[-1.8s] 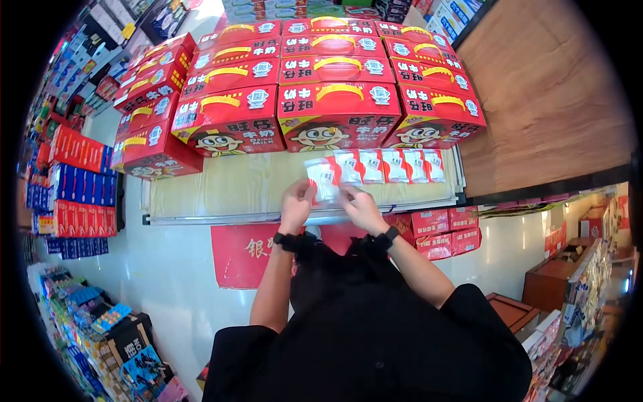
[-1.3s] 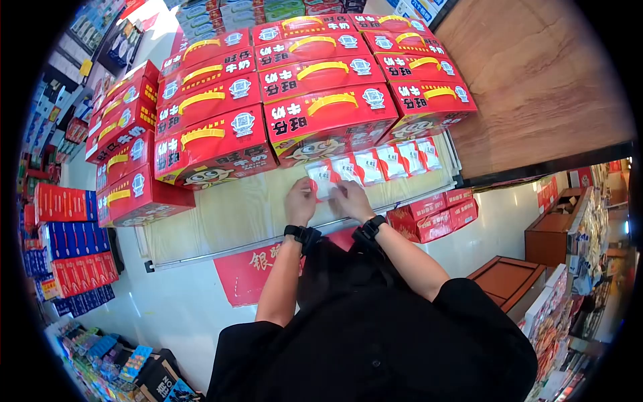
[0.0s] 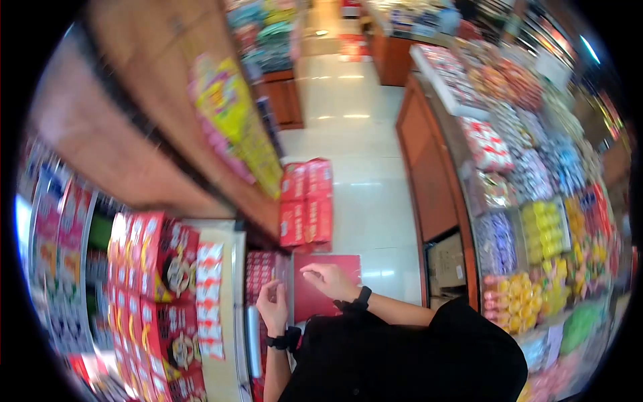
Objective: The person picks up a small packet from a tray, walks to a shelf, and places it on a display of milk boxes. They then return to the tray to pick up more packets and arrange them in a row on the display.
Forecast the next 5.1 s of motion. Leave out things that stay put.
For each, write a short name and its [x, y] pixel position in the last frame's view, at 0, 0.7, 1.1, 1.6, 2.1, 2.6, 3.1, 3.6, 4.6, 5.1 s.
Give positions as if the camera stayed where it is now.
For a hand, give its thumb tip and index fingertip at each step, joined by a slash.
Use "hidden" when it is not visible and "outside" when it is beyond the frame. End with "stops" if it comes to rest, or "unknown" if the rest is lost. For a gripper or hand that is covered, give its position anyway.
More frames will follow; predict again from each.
small red and white packet: hidden [483, 148] [483, 148] [483, 148] [483, 148] [483, 148] [486, 143] [489, 137] [462, 211] [431, 258]
left hand: [281, 286]/[279, 283] [394, 207]/[393, 205] [402, 167]/[402, 168] [442, 148]/[441, 149] [471, 130]/[471, 130] [490, 137]/[490, 135] [491, 135]/[493, 132] [491, 128]/[493, 128] [466, 194]/[469, 198] [437, 245]/[440, 252]
right hand: [306, 276]/[303, 270] [421, 213]/[418, 213] [421, 172]/[419, 174] [480, 67]/[480, 66] [507, 115]/[509, 113] [494, 140]/[492, 144] [496, 136]/[494, 141] [498, 125]/[502, 131] [462, 197]/[461, 207] [431, 242]/[423, 250]

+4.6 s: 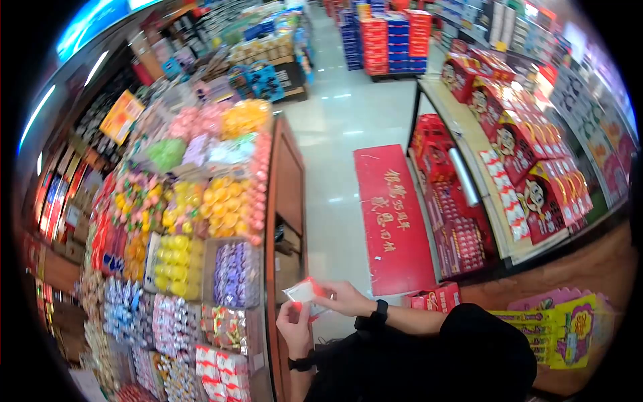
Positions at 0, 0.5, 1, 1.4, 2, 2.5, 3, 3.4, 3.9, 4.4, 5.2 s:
small red and white packet: [304, 295] [347, 250] [350, 201] [348, 187] [389, 172] [418, 139] [454, 135] [476, 147] [483, 150] [483, 144] [482, 145]
left hand: [307, 304]/[302, 300] [350, 253]/[345, 248] [348, 200]/[346, 196] [345, 182]/[343, 180] [384, 162]/[385, 156] [416, 131]/[416, 127] [452, 122]/[453, 123] [476, 130]/[476, 133] [482, 140]/[483, 141] [481, 134]/[482, 134] [471, 121]/[469, 122]
right hand: [314, 300]/[313, 293] [360, 253]/[364, 250] [355, 201]/[362, 201] [351, 182]/[358, 180] [397, 165]/[401, 165] [433, 132]/[434, 134] [464, 128]/[465, 133] [482, 139]/[482, 145] [488, 143]/[489, 149] [489, 137]/[489, 143] [480, 126]/[478, 128]

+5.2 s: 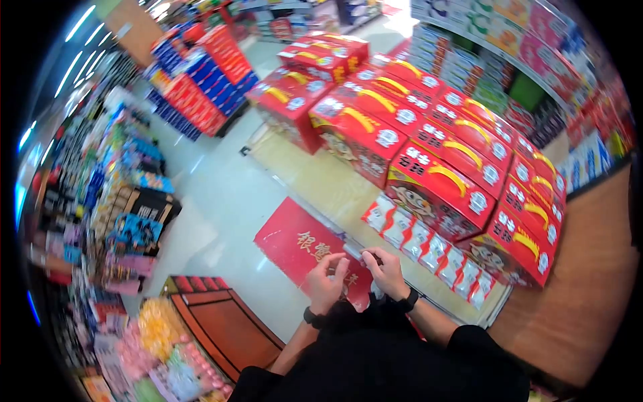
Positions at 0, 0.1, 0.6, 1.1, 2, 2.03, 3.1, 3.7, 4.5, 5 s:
left hand: [345, 262]/[343, 256] [337, 276]/[334, 269] [270, 367]/[266, 360] outside outside outside outside outside outside outside
right hand: [364, 255]/[362, 253] [349, 266]/[347, 264] [277, 365]/[272, 359] outside outside outside outside outside outside outside

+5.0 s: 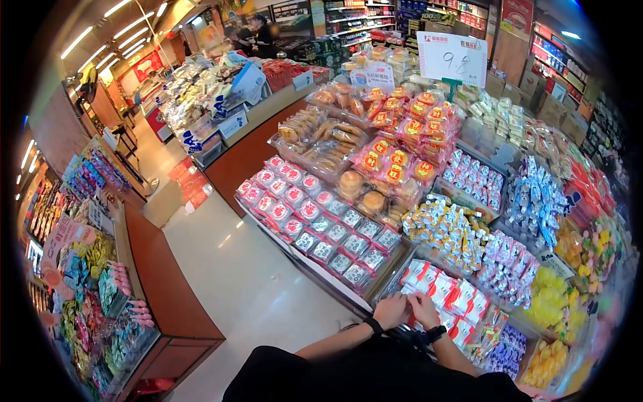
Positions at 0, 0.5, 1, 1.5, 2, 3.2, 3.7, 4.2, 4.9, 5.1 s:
small red and white packet: [408, 299] [413, 300] [420, 299] [466, 368] outside hidden hidden hidden hidden hidden
left hand: [408, 309]/[405, 300] [411, 307]/[407, 296] [416, 310]/[416, 292] [454, 381]/[467, 363] outside unknown
right hand: [411, 296]/[409, 298] [416, 303]/[418, 300] [431, 308]/[437, 301] [461, 395]/[478, 384] outside unknown

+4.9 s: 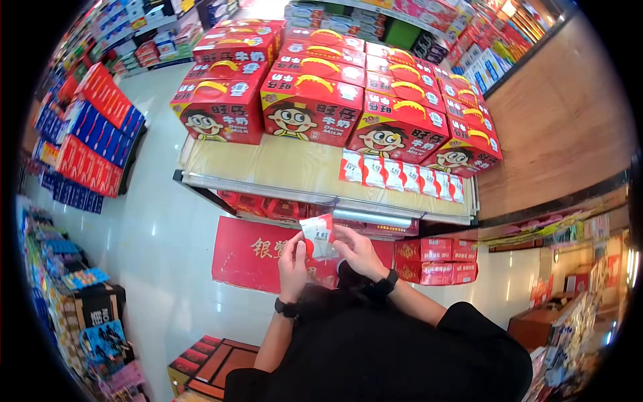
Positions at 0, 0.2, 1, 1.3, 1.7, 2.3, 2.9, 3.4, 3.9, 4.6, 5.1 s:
small red and white packet: [320, 235] [318, 215] [330, 162] [331, 156] [331, 156] [337, 161] stops
left hand: [299, 243]/[302, 235] [301, 219]/[302, 212] [326, 162]/[315, 156] [330, 163]/[321, 153] [327, 162]/[321, 153] [342, 168]/[345, 167] [428, 307]/[426, 309] [455, 353]/[452, 353] [492, 351]/[489, 352] [499, 374]/[495, 375] [500, 392]/[496, 393]
right hand: [336, 242]/[334, 226] [333, 223]/[333, 210] [339, 168]/[340, 161] [333, 165]/[338, 158] [336, 162]/[343, 159] [365, 192]/[371, 193] [436, 339]/[436, 332] [456, 369]/[458, 362] [492, 362]/[492, 360] [493, 390]/[493, 388] outside

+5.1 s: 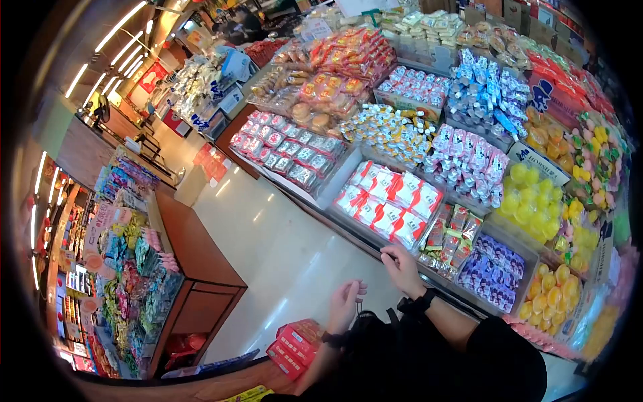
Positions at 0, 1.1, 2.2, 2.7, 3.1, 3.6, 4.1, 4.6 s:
small red and white packet: [388, 219] [394, 210] [335, 252] [333, 346] outside outside outside outside
left hand: [355, 284]/[361, 282] [391, 192]/[392, 189] [336, 265]/[336, 262] [338, 361]/[334, 357] outside outside outside outside
right hand: [384, 257]/[384, 251] [391, 200]/[401, 194] [348, 248]/[341, 237] [338, 347]/[333, 341] outside outside outside outside

